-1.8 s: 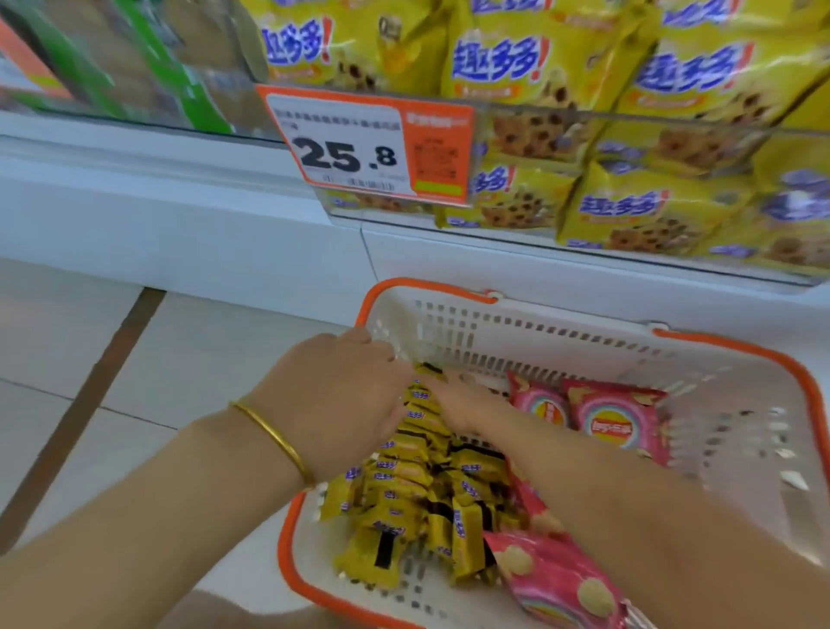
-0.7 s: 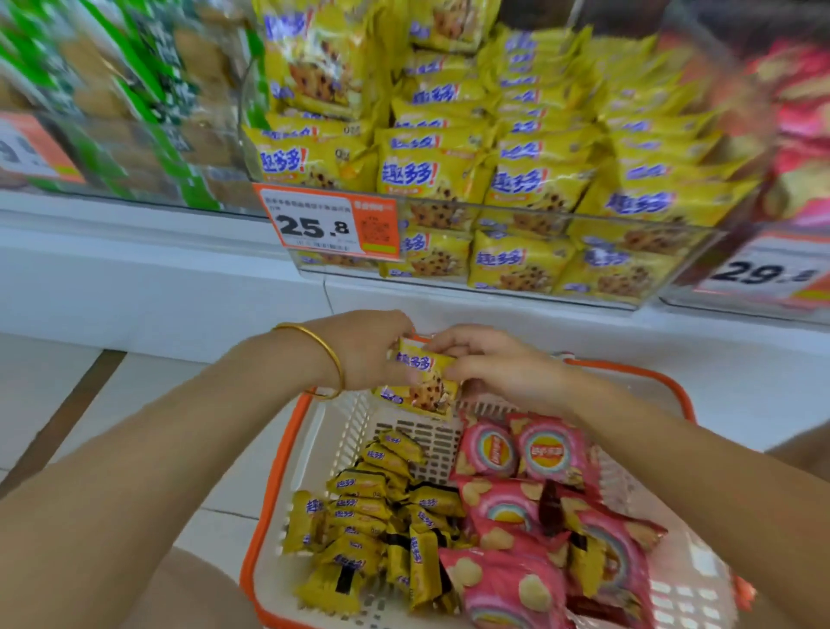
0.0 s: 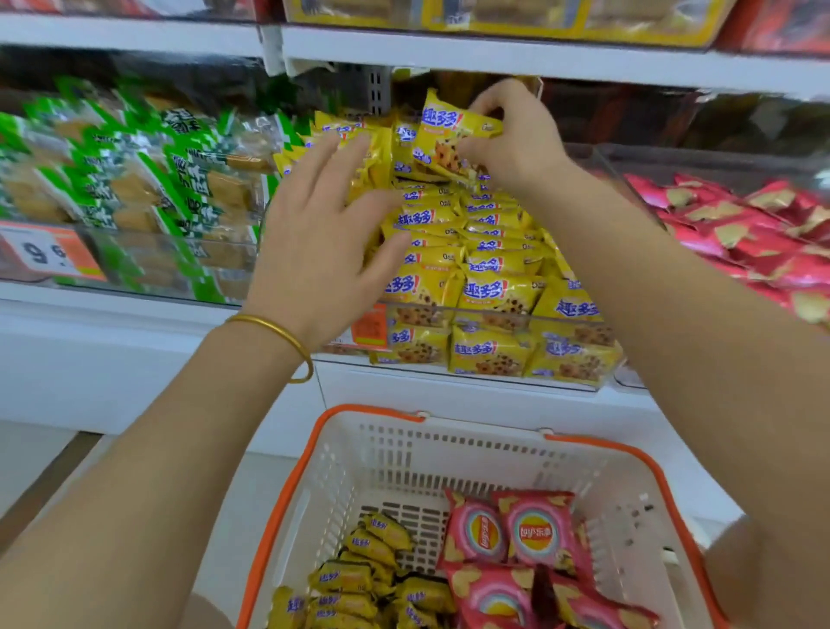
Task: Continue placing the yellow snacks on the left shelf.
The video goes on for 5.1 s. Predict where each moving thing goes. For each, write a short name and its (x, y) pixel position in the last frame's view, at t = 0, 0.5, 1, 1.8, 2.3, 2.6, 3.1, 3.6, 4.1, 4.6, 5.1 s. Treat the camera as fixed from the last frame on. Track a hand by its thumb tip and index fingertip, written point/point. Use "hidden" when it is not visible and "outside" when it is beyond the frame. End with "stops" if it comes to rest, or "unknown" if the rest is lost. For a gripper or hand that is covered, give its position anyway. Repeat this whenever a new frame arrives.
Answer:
yellow cookie packet: (453, 140) (421, 154) (425, 169) (425, 169) (425, 169) (425, 169) hidden hidden hidden hidden hidden
yellow cookie packet: (386, 530) (386, 530) (386, 530) (391, 509) (428, 465) (460, 322) (427, 153) (421, 161) stops
yellow cookie packet: hidden hidden hidden hidden hidden hidden hidden hidden hidden (407, 583) (420, 534)
left hand: (399, 231)/(389, 209) (395, 241)/(384, 221) (400, 410)/(398, 391) (353, 462)/(341, 468) (411, 446)/(417, 422) (443, 303)/(438, 286) (400, 256)/(380, 240) (395, 249)/(384, 225) (419, 377)/(422, 361) (374, 481)/(366, 479) (383, 480)/(371, 481)
right hand: (458, 138)/(470, 110) (435, 159)/(434, 110) (416, 438)/(403, 442) (404, 520)/(415, 531) (461, 450)/(462, 458) (458, 325)/(486, 246) (437, 146)/(450, 123) (437, 177)/(442, 139) (443, 398)/(426, 395) (434, 584)/(424, 589) (414, 541)/(420, 530)

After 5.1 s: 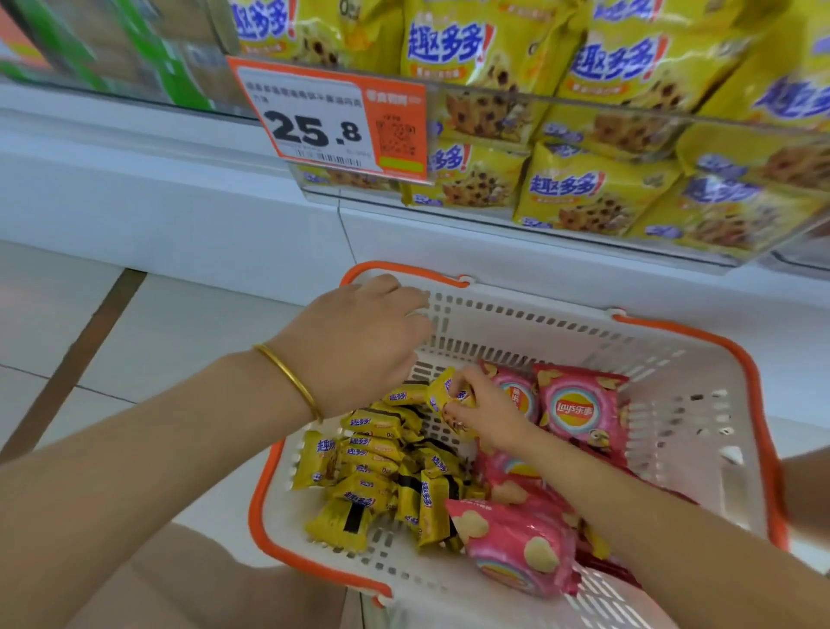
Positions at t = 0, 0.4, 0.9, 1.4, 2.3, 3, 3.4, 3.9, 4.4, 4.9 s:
yellow cookie packet: (453, 399) (485, 362) outside outside hidden hidden outside hidden hidden hidden
yellow cookie packet: (407, 393) (407, 393) (407, 393) (407, 393) (407, 397) (413, 379) (470, 316) outside outside outside
left hand: (414, 354)/(400, 351) (490, 348)/(476, 308) outside outside (367, 354)/(359, 349) (375, 313)/(380, 293) (473, 276)/(465, 248) outside outside (422, 113)/(419, 88)
right hand: (446, 405)/(453, 397) (480, 374)/(488, 330) outside outside (441, 400)/(427, 397) (413, 377)/(424, 364) (463, 318)/(467, 268) outside outside outside

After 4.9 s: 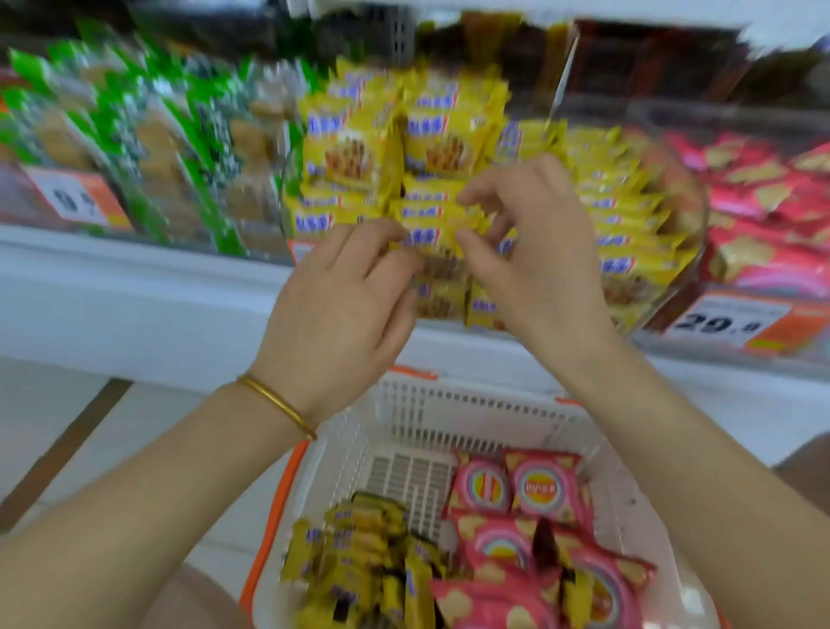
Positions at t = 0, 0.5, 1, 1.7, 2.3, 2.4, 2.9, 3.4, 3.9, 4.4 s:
yellow cookie packet: hidden (408, 554) (432, 507) (482, 208) (435, 154) (439, 153) (441, 163) stops
yellow cookie packet: hidden hidden hidden hidden hidden hidden (434, 590) (416, 582) (463, 431) (471, 366)
left hand: (403, 281)/(400, 267) (370, 432)/(365, 426) (395, 415)/(402, 406) (405, 198)/(409, 187) (410, 208)/(397, 189) (410, 207)/(395, 189) (401, 416)/(398, 405) (399, 437)/(405, 422) (451, 439)/(448, 408) (479, 343)/(466, 327)
right hand: (461, 232)/(457, 199) (390, 568)/(400, 542) (435, 486)/(424, 481) (488, 213)/(495, 162) (437, 163)/(449, 121) (444, 161)/(453, 108) (434, 433)/(422, 428) (434, 567)/(433, 568) (454, 406)/(448, 436) (479, 373)/(480, 348)

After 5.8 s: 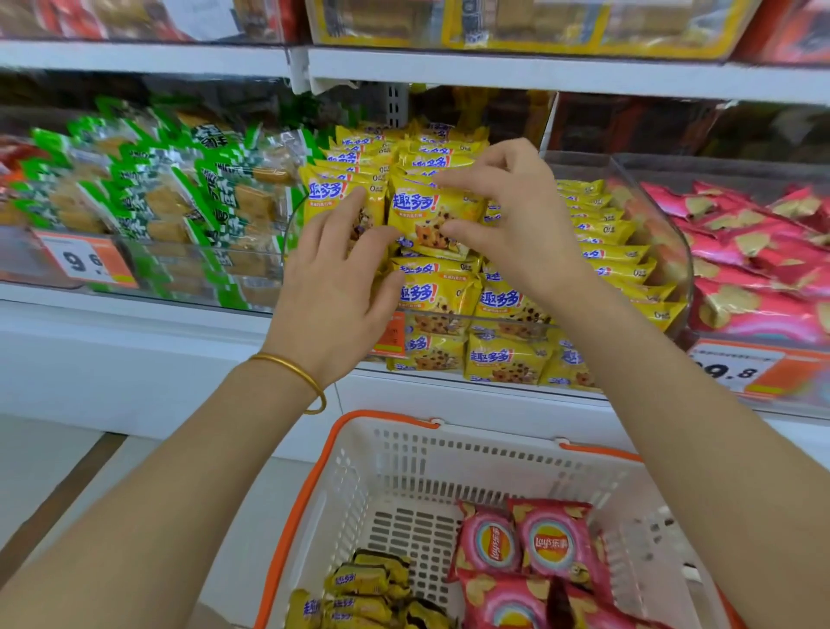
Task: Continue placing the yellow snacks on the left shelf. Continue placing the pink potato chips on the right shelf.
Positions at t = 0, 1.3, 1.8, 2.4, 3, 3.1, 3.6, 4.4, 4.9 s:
yellow cookie packet: hidden outside (459, 492) (556, 182) (507, 151) (509, 147) (514, 152) stops
pink Lay's chip bag: (507, 607) (507, 607) (507, 607) (507, 607) (507, 607) (507, 607) (507, 607) (517, 616) (663, 491)
left hand: (398, 267)/(388, 238) (385, 485)/(374, 476) (469, 473)/(458, 442) (494, 221)/(487, 182) (493, 228)/(487, 187) (492, 229)/(487, 192) (492, 380)/(499, 350) (475, 515)/(460, 515) (657, 532)/(593, 446)
right hand: (437, 219)/(433, 167) (440, 606)/(421, 588) (476, 477)/(475, 447) (557, 169)/(579, 157) (524, 153)/(511, 116) (527, 156)/(518, 116) (574, 313)/(538, 283) (521, 614)/(531, 580) (662, 497)/(680, 483)

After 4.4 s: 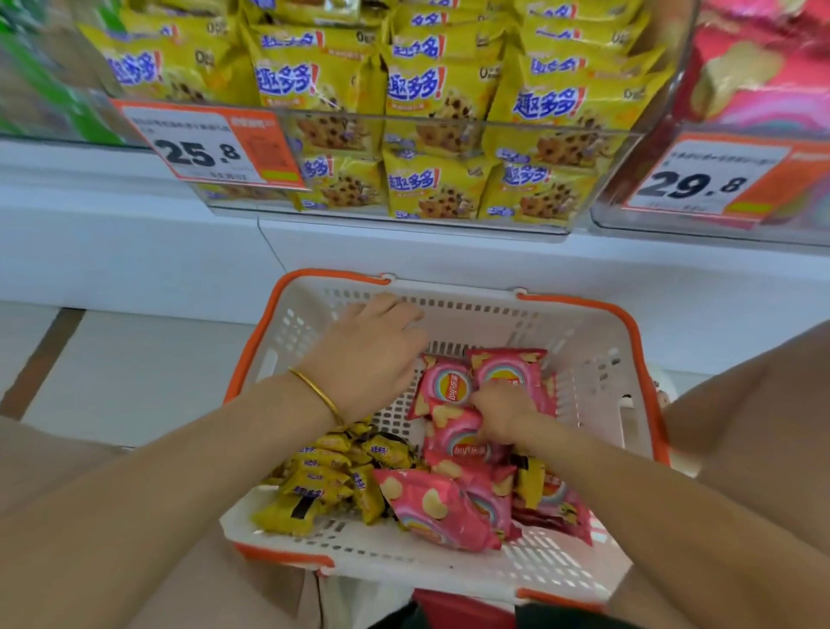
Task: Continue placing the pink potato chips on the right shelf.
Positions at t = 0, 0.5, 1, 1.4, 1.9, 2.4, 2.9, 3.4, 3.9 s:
pink Lay's chip bag: (464, 442) (603, 328) outside outside outside outside stops
pink Lay's chip bag: (507, 376) (507, 376) (507, 376) (507, 376) (507, 376) (507, 376) (507, 376) (504, 381) (608, 349)
left hand: (406, 362)/(397, 363) (582, 368)/(535, 287) outside outside outside outside (490, 348)/(481, 347) (482, 335)/(477, 333) (628, 231)/(648, 208)
right hand: (469, 441)/(481, 414) (598, 335)/(622, 319) outside outside outside outside (538, 335)/(518, 327) (499, 402)/(529, 381) (638, 349)/(628, 337)

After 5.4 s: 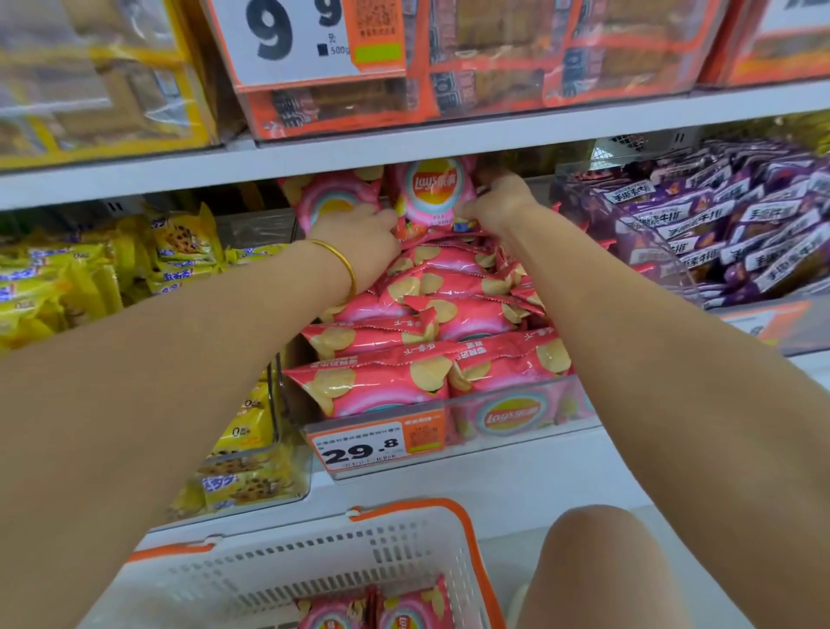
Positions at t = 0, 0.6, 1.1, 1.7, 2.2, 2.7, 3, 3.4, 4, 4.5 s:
pink Lay's chip bag: outside outside outside outside outside outside (419, 470) (566, 200) (519, 184) (533, 181)
left hand: (378, 244)/(388, 235) (371, 256)/(400, 231) (305, 447)/(358, 401) outside outside/(322, 617) (310, 617)/(306, 582) (438, 427)/(403, 396) (461, 239)/(441, 212) (451, 246)/(450, 202) (449, 241)/(449, 200)
right hand: (451, 201)/(465, 183) (470, 219)/(477, 198) (402, 412)/(367, 388) outside outside/(349, 592) (343, 619)/(344, 549) (406, 485)/(444, 433) (554, 190)/(577, 209) (546, 196)/(553, 153) (498, 237)/(485, 204)

